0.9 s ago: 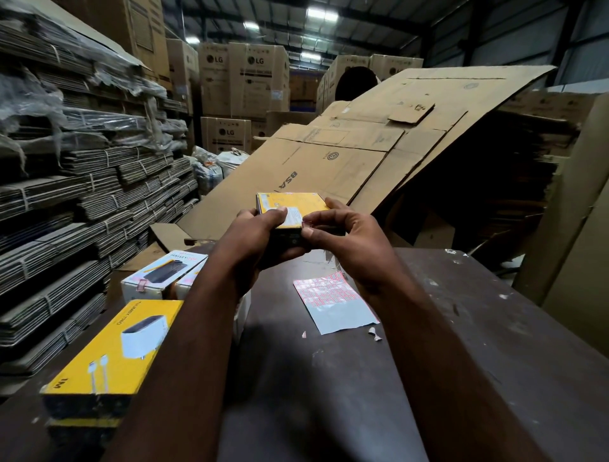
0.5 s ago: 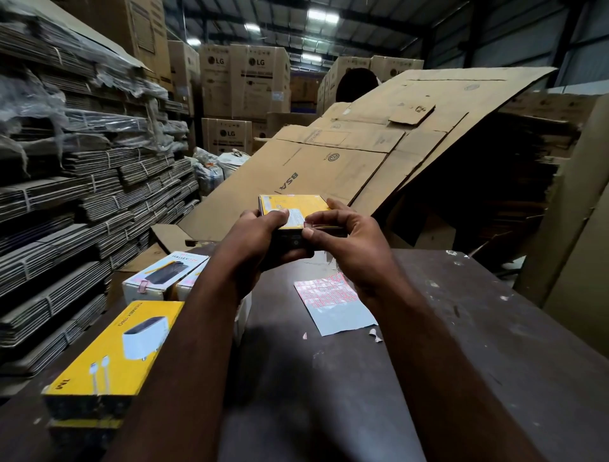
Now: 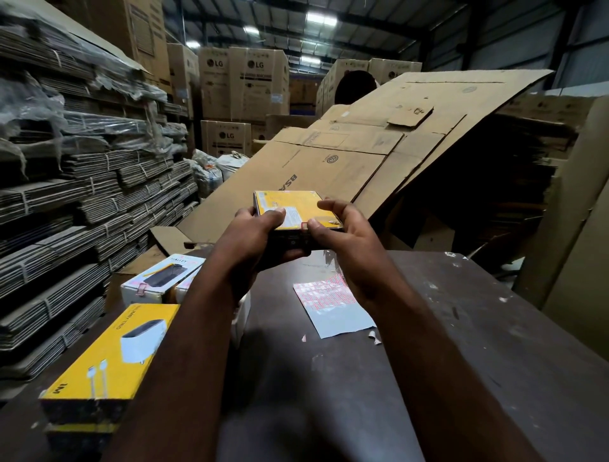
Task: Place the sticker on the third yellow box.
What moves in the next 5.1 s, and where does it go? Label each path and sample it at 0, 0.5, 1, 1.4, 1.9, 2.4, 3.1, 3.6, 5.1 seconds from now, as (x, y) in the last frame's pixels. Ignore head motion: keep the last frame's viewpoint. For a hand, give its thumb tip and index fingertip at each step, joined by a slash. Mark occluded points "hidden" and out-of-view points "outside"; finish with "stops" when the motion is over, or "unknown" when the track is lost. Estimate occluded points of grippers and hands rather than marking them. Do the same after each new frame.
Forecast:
yellow product box: (295, 211) (297, 210) (297, 205) (310, 200) (310, 203) (315, 202) (304, 205) (311, 205) (322, 217)
left hand: (285, 213)/(276, 212) (286, 210)/(279, 211) (287, 207)/(275, 199) (302, 206)/(281, 184) (296, 206)/(293, 195) (333, 222)/(304, 197) (303, 212)/(307, 203) (315, 244)/(306, 209) (306, 218)/(293, 203)
right hand: (304, 221)/(315, 204) (311, 229)/(316, 201) (305, 223)/(336, 190) (320, 230)/(345, 205) (310, 220)/(337, 211) (348, 194)/(352, 204) (318, 230)/(326, 203) (312, 226)/(324, 200) (335, 216)/(345, 197)

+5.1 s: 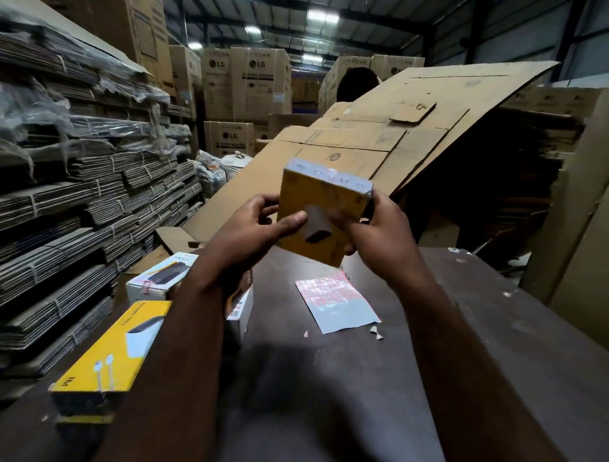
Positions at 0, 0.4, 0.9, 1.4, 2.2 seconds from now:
yellow product box: (321, 212) (306, 237) (198, 287) (140, 320) (138, 325)
left hand: (304, 214)/(292, 200) (285, 222)/(268, 220) (181, 263)/(161, 290) (115, 298)/(99, 323) (114, 304)/(95, 326)
right hand: (334, 212)/(343, 192) (340, 215)/(332, 237) (243, 259)/(241, 301) (190, 290)/(199, 312) (191, 298)/(191, 320)

